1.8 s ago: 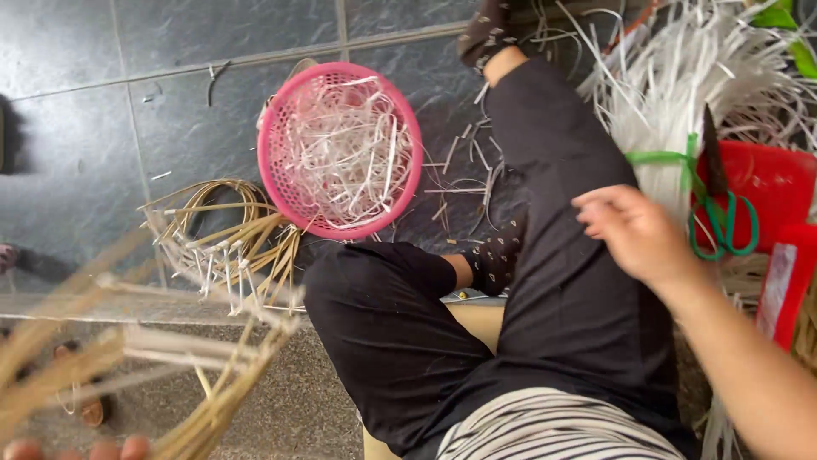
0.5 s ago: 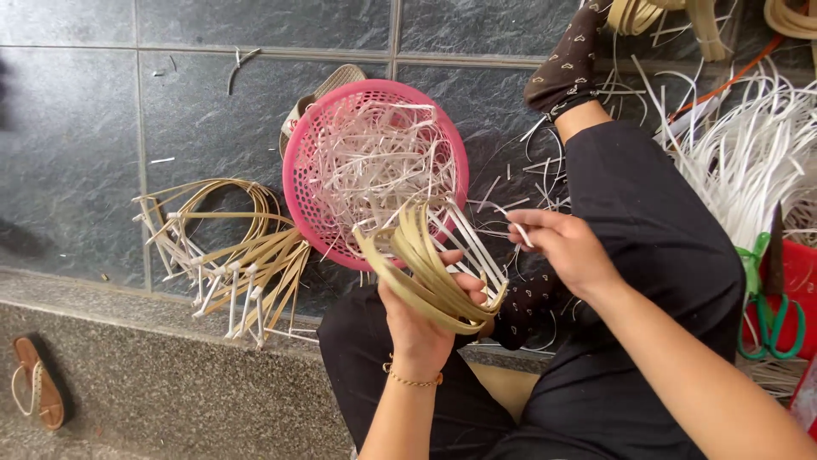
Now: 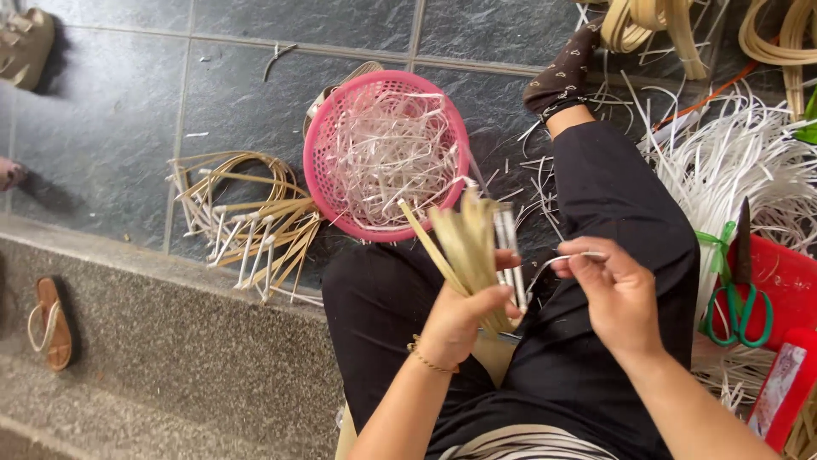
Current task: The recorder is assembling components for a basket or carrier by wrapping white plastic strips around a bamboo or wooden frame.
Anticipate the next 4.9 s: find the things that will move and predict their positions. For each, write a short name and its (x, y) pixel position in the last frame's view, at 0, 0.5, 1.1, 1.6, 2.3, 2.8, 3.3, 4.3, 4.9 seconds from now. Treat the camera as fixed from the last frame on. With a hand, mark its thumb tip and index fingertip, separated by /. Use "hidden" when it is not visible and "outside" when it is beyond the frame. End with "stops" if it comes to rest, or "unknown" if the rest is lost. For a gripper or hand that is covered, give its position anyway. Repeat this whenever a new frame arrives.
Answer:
bundle of U-shaped bamboo frames with white crossbars: (470, 253) (483, 259) (484, 279) (476, 260) (491, 264) (513, 273) (493, 268) (469, 280) (480, 286)
short white plastic tie: (562, 259) (550, 363) (524, 311) (549, 342) (589, 393) (601, 363) (560, 390) (476, 395) (497, 409)
left hand: (504, 289)/(507, 255) (536, 374)/(484, 341) (493, 395)/(484, 395) (507, 403)/(501, 391) (515, 374)/(515, 360) (461, 312)/(482, 293) (508, 407)/(508, 394) (469, 427)/(467, 433) (458, 394)/(467, 371)
right hand: (573, 261)/(563, 250) (579, 370)/(558, 355) (529, 344)/(511, 331) (509, 385)/(494, 369) (559, 404)/(542, 396) (583, 374)/(574, 356) (538, 389)/(535, 374) (480, 348)/(477, 349) (503, 415)/(488, 416)

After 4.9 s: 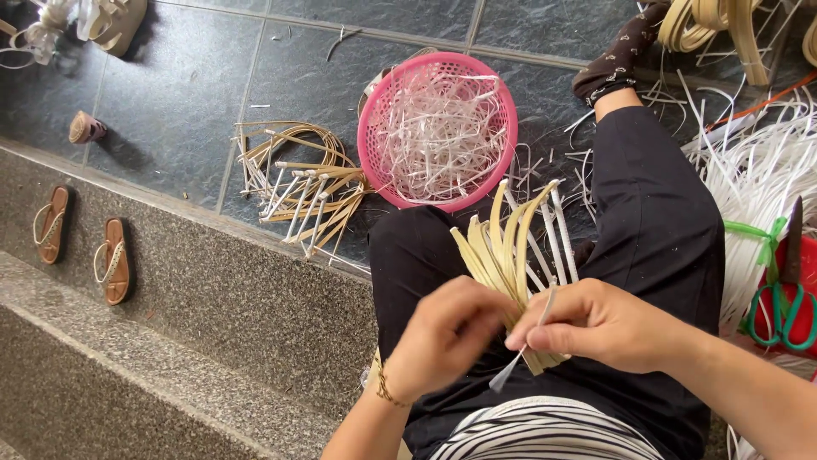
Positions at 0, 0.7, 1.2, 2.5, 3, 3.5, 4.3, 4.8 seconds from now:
bundle of U-shaped bamboo frames with white crossbars: (508, 266) (513, 265) (511, 270) (202, 224) stops
short white plastic tie: (530, 335) (530, 318) (526, 303) hidden hidden hidden hidden hidden
bunch of curved bamboo strips: hidden hidden hidden outside outside outside (647, 295) (439, 357)
left hand: (494, 318)/(505, 297) (526, 327)/(519, 310) (486, 310)/(470, 289) (361, 244)/(348, 228) (436, 268)/(409, 240) (424, 260)/(408, 242) (426, 150)/(425, 151) (285, 261)/(284, 250)
right hand: (534, 342)/(519, 345) (546, 328)/(539, 313) (568, 309)/(563, 302) (637, 263)/(625, 253) (750, 52)/(756, 47) (761, 10)/(770, 2) (733, 323)/(730, 326) (457, 389)/(472, 356)

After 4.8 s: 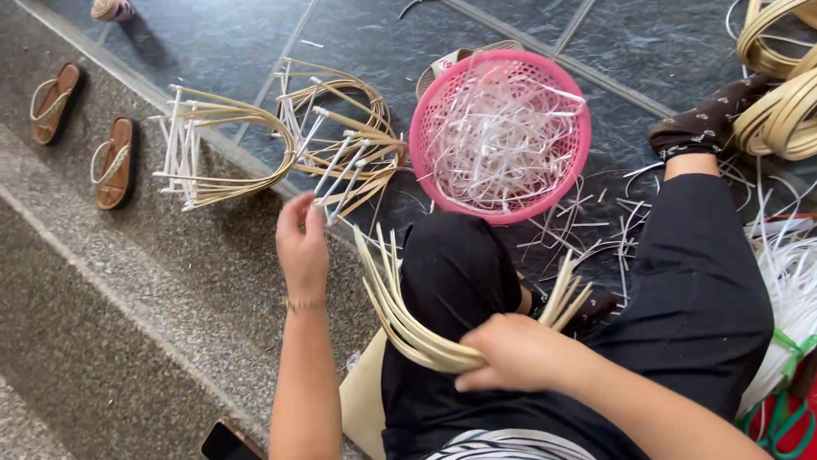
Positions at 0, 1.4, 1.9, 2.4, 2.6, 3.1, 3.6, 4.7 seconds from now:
bunch of curved bamboo strips: (447, 351) (483, 327) (532, 320) (540, 328) (566, 341) (486, 312) stops
single long bamboo strip: hidden hidden hidden hidden hidden (427, 396) (421, 403) (373, 368)
short bamboo stick with bent ends: hidden hidden hidden hidden outside (672, 348) (581, 375) (609, 382)
right hand: (464, 389)/(485, 362) outside/(450, 457) outside outside outside (735, 323)/(714, 320) (602, 407)/(578, 370) (616, 376)/(601, 375)

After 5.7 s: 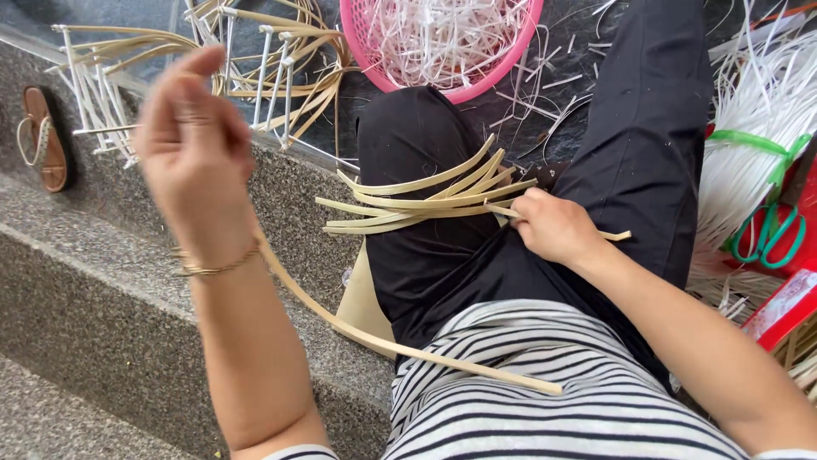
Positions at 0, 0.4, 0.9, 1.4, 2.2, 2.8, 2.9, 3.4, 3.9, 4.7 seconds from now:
single long bamboo strip: (325, 317) (320, 295) (336, 302) (312, 278) (343, 276) (350, 258) (351, 257) (359, 253) (365, 254) hidden
short bamboo stick with bent ends: (555, 224) (606, 222) (582, 234) (589, 227) (543, 231) (535, 261) (535, 261) (539, 269) hidden hidden
left hand: (172, 76)/(217, 61) (178, 63)/(211, 52) (220, 78)/(248, 67) (133, 102)/(166, 82) (241, 97)/(260, 77) (514, 186)/(531, 167) (525, 198)/(541, 180) (542, 217)/(554, 198) (539, 230)/(545, 216) (519, 224)/(522, 211)
right hand: (519, 225)/(521, 218) (596, 210)/(580, 197) (591, 219)/(575, 230) (599, 209)/(581, 223) (542, 202)/(534, 217) (526, 244)/(523, 255) (524, 247)/(523, 258) (524, 247)/(521, 256) (517, 255)/(506, 256) (523, 251)/(515, 258)

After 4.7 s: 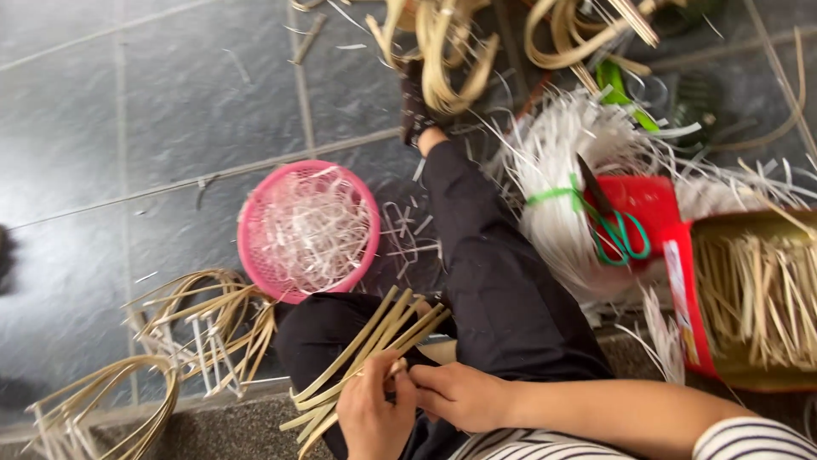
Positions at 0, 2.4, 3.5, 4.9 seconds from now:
long white plastic strip: hidden (483, 298) (405, 265) (387, 281)
left hand: (400, 371)/(395, 360) (406, 369)/(401, 360) (406, 361)/(405, 345) (421, 355)/(409, 355)
right hand: (410, 394)/(415, 399) (673, 221)/(634, 205) (425, 360)/(411, 355) (407, 343)/(411, 329)

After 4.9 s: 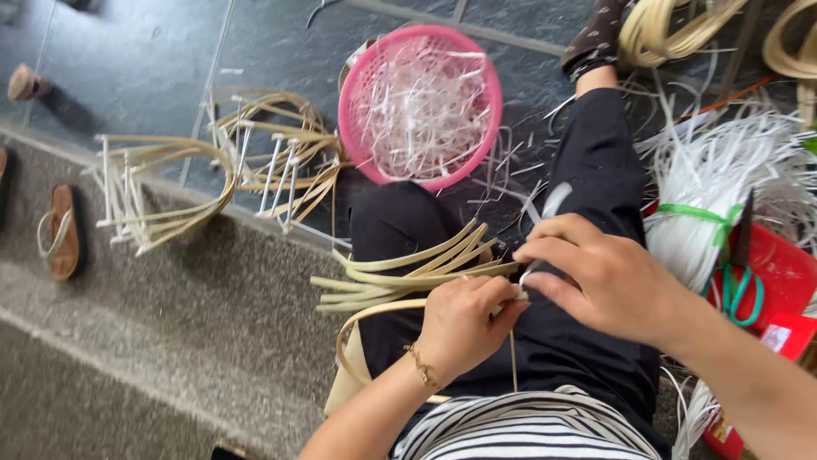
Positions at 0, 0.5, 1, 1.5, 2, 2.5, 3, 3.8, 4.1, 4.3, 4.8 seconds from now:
single long bamboo strip: (342, 342) (340, 340) (337, 339) (335, 337) (338, 351) (336, 358) (363, 384) (338, 334) (336, 344) (339, 344) (359, 314)
short bamboo stick with bent ends: (513, 351) (509, 343) (505, 336) (506, 337) (519, 348) (520, 352) (501, 336) (499, 331) (508, 333) (508, 339) (496, 309)
long white plastic strip: (543, 224) (481, 244) (485, 242) (509, 293) (523, 303) (516, 296) (495, 295) (627, 272) (611, 258) (537, 208) (571, 246)
left hand: (527, 312)/(513, 305) (498, 306)/(492, 295) (504, 304)/(502, 282) (498, 295)/(505, 284) (512, 324)/(512, 302) (509, 330)/(512, 313) (486, 304)/(483, 299) (486, 290)/(480, 284) (501, 297)/(482, 279) (504, 315)/(484, 303) (487, 297)/(490, 281)
right hand: (532, 295)/(537, 284) (508, 295)/(506, 292) (488, 278)/(491, 285) (514, 318)/(509, 306) (512, 288)/(519, 297) (513, 285)/(524, 289) (506, 315)/(508, 299) (697, 256)/(676, 255) (539, 285)/(530, 302) (499, 273)/(502, 299) (499, 349)/(489, 325)

